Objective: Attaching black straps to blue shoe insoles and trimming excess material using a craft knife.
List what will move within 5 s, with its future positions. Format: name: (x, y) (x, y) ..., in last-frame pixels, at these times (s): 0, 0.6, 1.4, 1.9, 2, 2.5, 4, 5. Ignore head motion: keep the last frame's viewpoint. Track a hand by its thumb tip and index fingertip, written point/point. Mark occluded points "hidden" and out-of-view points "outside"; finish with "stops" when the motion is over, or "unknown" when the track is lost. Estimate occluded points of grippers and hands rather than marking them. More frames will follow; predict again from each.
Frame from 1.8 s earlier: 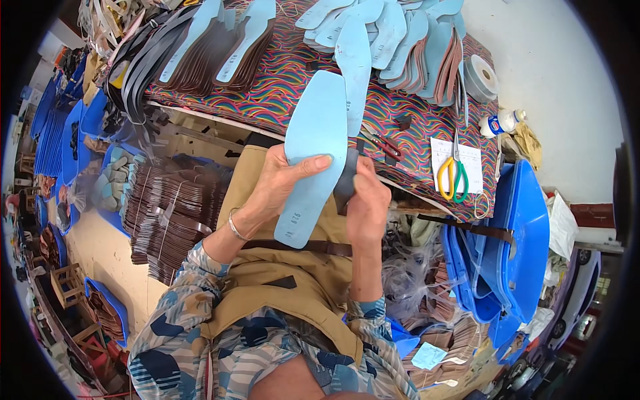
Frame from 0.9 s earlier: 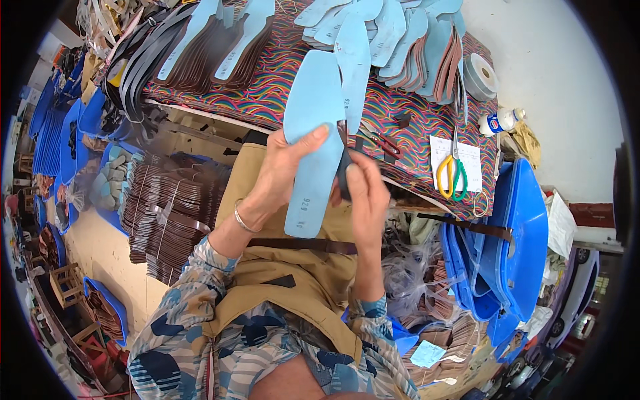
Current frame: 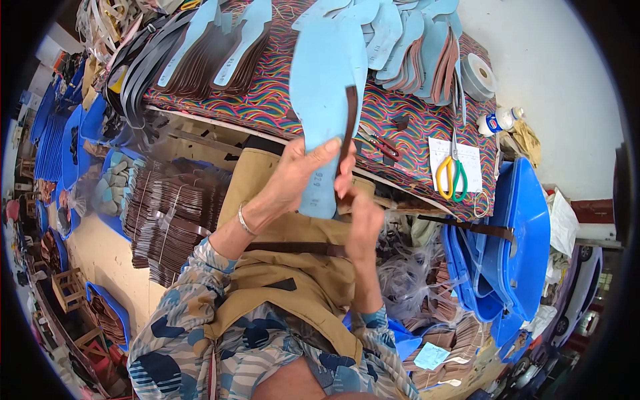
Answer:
light blue shoe insole: (322, 115) (333, 120) (279, 124) (293, 160) (295, 187) (294, 191) (325, 197) (304, 153)
long brown and black strap: (348, 140) (358, 151) (329, 163) (351, 179) (342, 193) (350, 201) (337, 194) (341, 201)
left hand: (337, 143)/(352, 154) (351, 185)/(355, 180) (335, 167)/(341, 166) (311, 235)/(323, 190) (314, 210)/(343, 162) (293, 199)/(302, 189) (343, 187)/(345, 161) (324, 153)/(331, 144)
right hand: (356, 194)/(342, 190) (349, 192)/(360, 154) (333, 200)/(331, 194) (361, 196)/(361, 197) (350, 203)/(350, 199) (380, 201)/(382, 202) (338, 203)/(344, 203) (345, 226)/(349, 216)

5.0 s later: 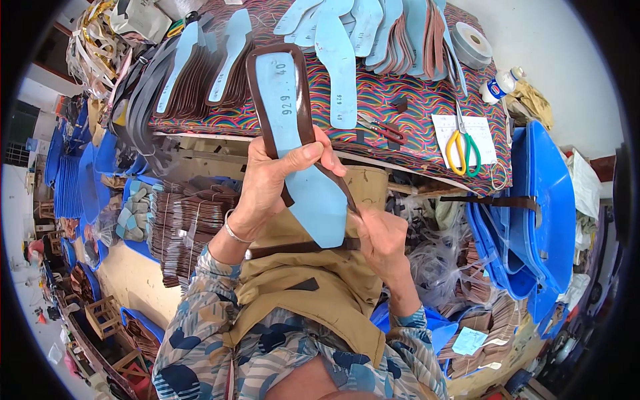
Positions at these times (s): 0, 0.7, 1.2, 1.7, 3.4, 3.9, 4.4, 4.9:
light blue shoe insole: (298, 150) (107, 174) (176, 208) (240, 183) (249, 200) (250, 209) (262, 192) (259, 178)
long brown and black strap: (345, 192) (298, 165) (258, 170) (278, 161) (275, 178) (273, 186) (292, 177) (296, 164)
small red-handled snips: (381, 129) (381, 129) (364, 121) (388, 133) hidden hidden hidden (316, 181)
left hand: (317, 146)/(323, 136) (93, 156)/(101, 152) (159, 185)/(165, 171) (223, 154)/(232, 154) (229, 172)/(236, 165) (233, 181)/(239, 171) (246, 165)/(251, 157) (262, 158)/(265, 149)
right hand: (356, 217)/(359, 207) (469, 202)/(462, 178) (350, 133)/(351, 124) (396, 143)/(394, 129) (301, 202)/(285, 202) (302, 207)/(284, 201) (309, 195)/(293, 193) (317, 178)/(313, 166)

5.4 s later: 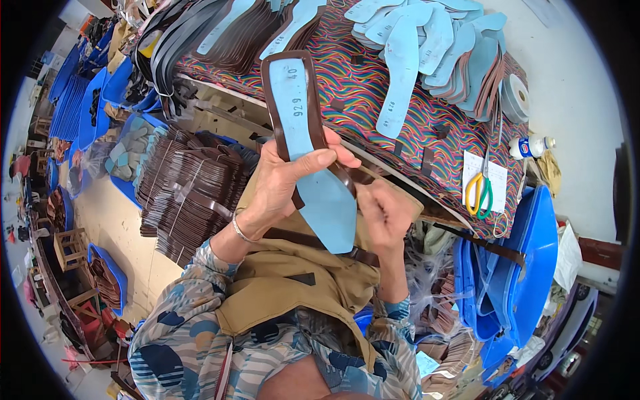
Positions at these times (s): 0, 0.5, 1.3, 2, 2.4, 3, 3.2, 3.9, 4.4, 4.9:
light blue shoe insole: (311, 155) (322, 170) (361, 201) (364, 202) (352, 200) (326, 180) (305, 32) (317, 23) stops
long brown and black strap: (358, 178) (311, 154) (311, 154) (311, 154) (311, 154) (311, 154) (311, 154) (311, 154) (339, 159) (363, 133)
small red-handled snips: (368, 202) (371, 215) (414, 179) (427, 139) (422, 155) (425, 154) (395, 146) (383, 188) (384, 194) (377, 179)
left hand: (330, 154)/(334, 136) (343, 178)/(350, 164) (355, 216)/(358, 201) (350, 172)/(375, 203) (360, 162)/(374, 193) (352, 173)/(368, 158) (317, 87)/(324, 85) (312, 106)/(318, 96) (310, 159)/(310, 153) (330, 137)/(350, 130)
right hand: (363, 197)/(362, 193) (346, 207)/(357, 219) (390, 159)/(400, 180) (407, 135)/(395, 139) (395, 146)/(388, 153) (411, 139)/(405, 155) (388, 142)/(372, 155) (377, 182)/(372, 190) (375, 194)/(374, 198) (357, 179)/(349, 165)

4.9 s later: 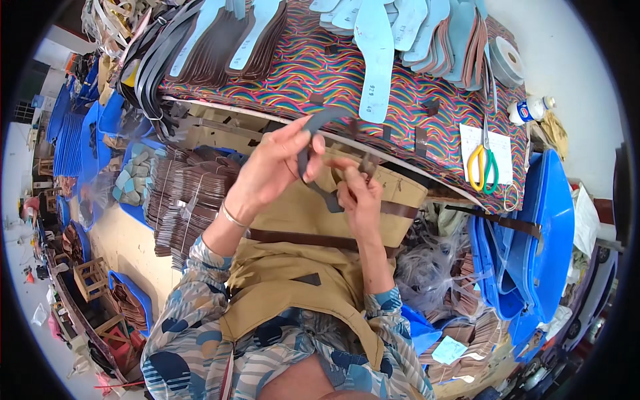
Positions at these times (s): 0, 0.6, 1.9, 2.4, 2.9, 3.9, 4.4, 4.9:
light blue shoe insole: (376, 58) (376, 58) (330, 147) (338, 153) (338, 140) (333, 106) (357, 133) (358, 141)
long brown and black strap: (318, 125) (405, 197) (372, 162) (373, 182) (365, 185) (363, 164) (381, 177) (380, 187)
small red-handled snips: (367, 168) (473, 195) (404, 170) (424, 153) (405, 161) (421, 149) (429, 143) (420, 147)
left hand: (304, 134)/(326, 123) (369, 109)/(367, 96) (339, 161)/(344, 149) (346, 165)/(348, 150) (347, 135)/(356, 137) (353, 134)/(373, 140) (382, 183)/(380, 185) (380, 202)/(382, 197)
right hand: (345, 171)/(337, 158) (479, 187)/(484, 168) (371, 163)/(378, 143) (394, 162)/(383, 165) (374, 156)/(375, 151) (363, 179)/(364, 174) (398, 138)/(389, 137) (391, 138)/(394, 149)

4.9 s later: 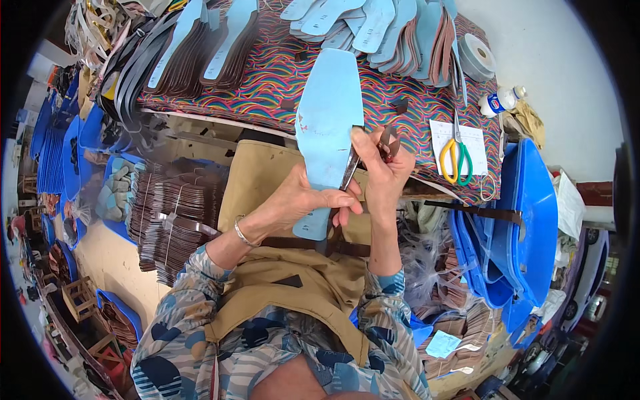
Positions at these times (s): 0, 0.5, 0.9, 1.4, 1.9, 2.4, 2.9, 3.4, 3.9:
light blue shoe insole: (328, 142) (256, 107) (251, 127) (282, 148) (285, 178) (304, 194) (312, 200) (308, 195) (304, 175)
long brown and black strap: (347, 180) (316, 176) (323, 177) (348, 168) (331, 203) (347, 198) (332, 188) (318, 186) (316, 166)
small red-handled snips: (388, 143) hidden hidden hidden (372, 190) (427, 202) (368, 202) (349, 211) (360, 191)
left hand: (352, 199)/(355, 194) (298, 118)/(305, 114) (271, 111)/(286, 116) (294, 215)/(302, 187) (286, 193)/(293, 178) (314, 214)/(318, 204) (324, 172)/(335, 162) (314, 142)/(332, 150) (323, 173)/(334, 159)
right hand: (360, 136)/(363, 147) (316, 206)/(319, 182) (316, 199)/(321, 181) (354, 179)/(354, 180) (353, 211)/(344, 201) (388, 208)/(392, 199) (335, 198)/(336, 196) (321, 212)/(322, 211) (333, 184)/(335, 181)

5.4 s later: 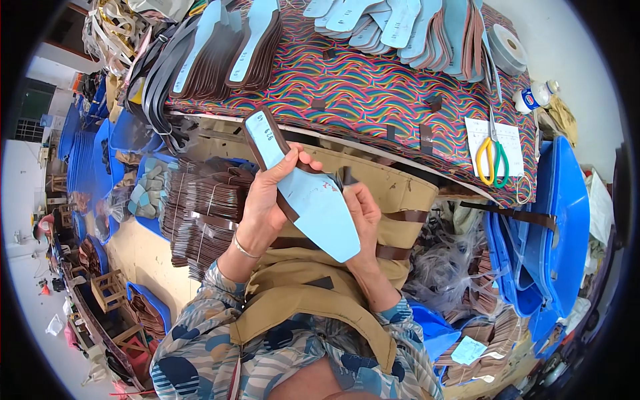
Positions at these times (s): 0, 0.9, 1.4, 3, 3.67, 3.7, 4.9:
light blue shoe insole: (303, 190) (304, 171) (328, 174) (364, 212) (341, 207) (337, 208) (248, 31)
long brown and black strap: (335, 175) (327, 171) (341, 168) (397, 187) (371, 193) (367, 192) hidden
small red-handled snips: hidden (375, 199) (386, 214) (443, 148) (407, 163) (402, 164) (399, 175)
left hand: (293, 151)/(298, 149) (330, 181)/(332, 151) (347, 174)/(348, 166) (367, 192)/(398, 207) (354, 157)/(377, 185) (353, 157)/(374, 186) (260, 45)/(253, 35)
right hand: (348, 188)/(339, 194) (353, 199)/(357, 208) (364, 205)/(371, 214) (413, 144)/(413, 148) (384, 148)/(388, 170) (379, 151)/(391, 174) (385, 174)/(378, 184)

